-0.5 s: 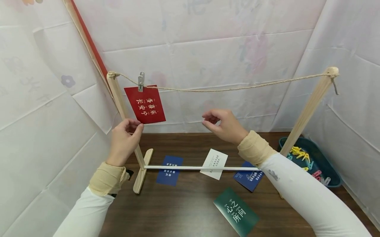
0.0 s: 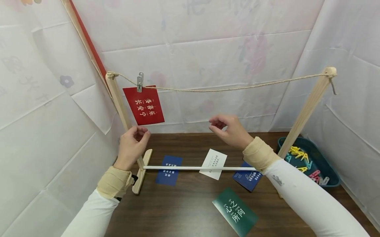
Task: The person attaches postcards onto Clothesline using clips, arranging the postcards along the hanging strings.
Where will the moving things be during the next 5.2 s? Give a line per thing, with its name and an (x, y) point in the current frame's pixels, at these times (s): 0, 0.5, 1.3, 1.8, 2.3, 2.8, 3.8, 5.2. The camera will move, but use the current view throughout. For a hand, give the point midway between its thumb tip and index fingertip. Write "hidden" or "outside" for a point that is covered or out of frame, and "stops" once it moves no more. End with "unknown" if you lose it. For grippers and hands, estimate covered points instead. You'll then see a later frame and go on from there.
blue postcard with white text: (169, 170) (169, 170) (169, 170) (169, 170) (169, 170) (169, 170) (171, 170) (177, 176)
left hand: (142, 133) (149, 142) (157, 151) (160, 156) (162, 164) (165, 172) (171, 181) (170, 192)
right hand: (204, 126) (212, 131) (223, 139) (229, 143) (235, 147) (240, 151) (249, 154) (270, 162)

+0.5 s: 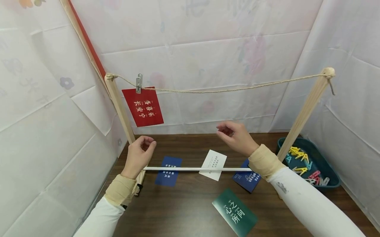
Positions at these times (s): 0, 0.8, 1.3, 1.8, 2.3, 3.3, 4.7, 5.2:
blue postcard with white text: (169, 171) (169, 171) (169, 171) (169, 171) (169, 171) (170, 171) (176, 177) (179, 182)
left hand: (148, 143) (156, 152) (159, 158) (162, 165) (165, 173) (171, 182) (170, 193) (170, 198)
right hand: (212, 131) (223, 139) (228, 144) (235, 147) (239, 151) (248, 155) (269, 163) (279, 165)

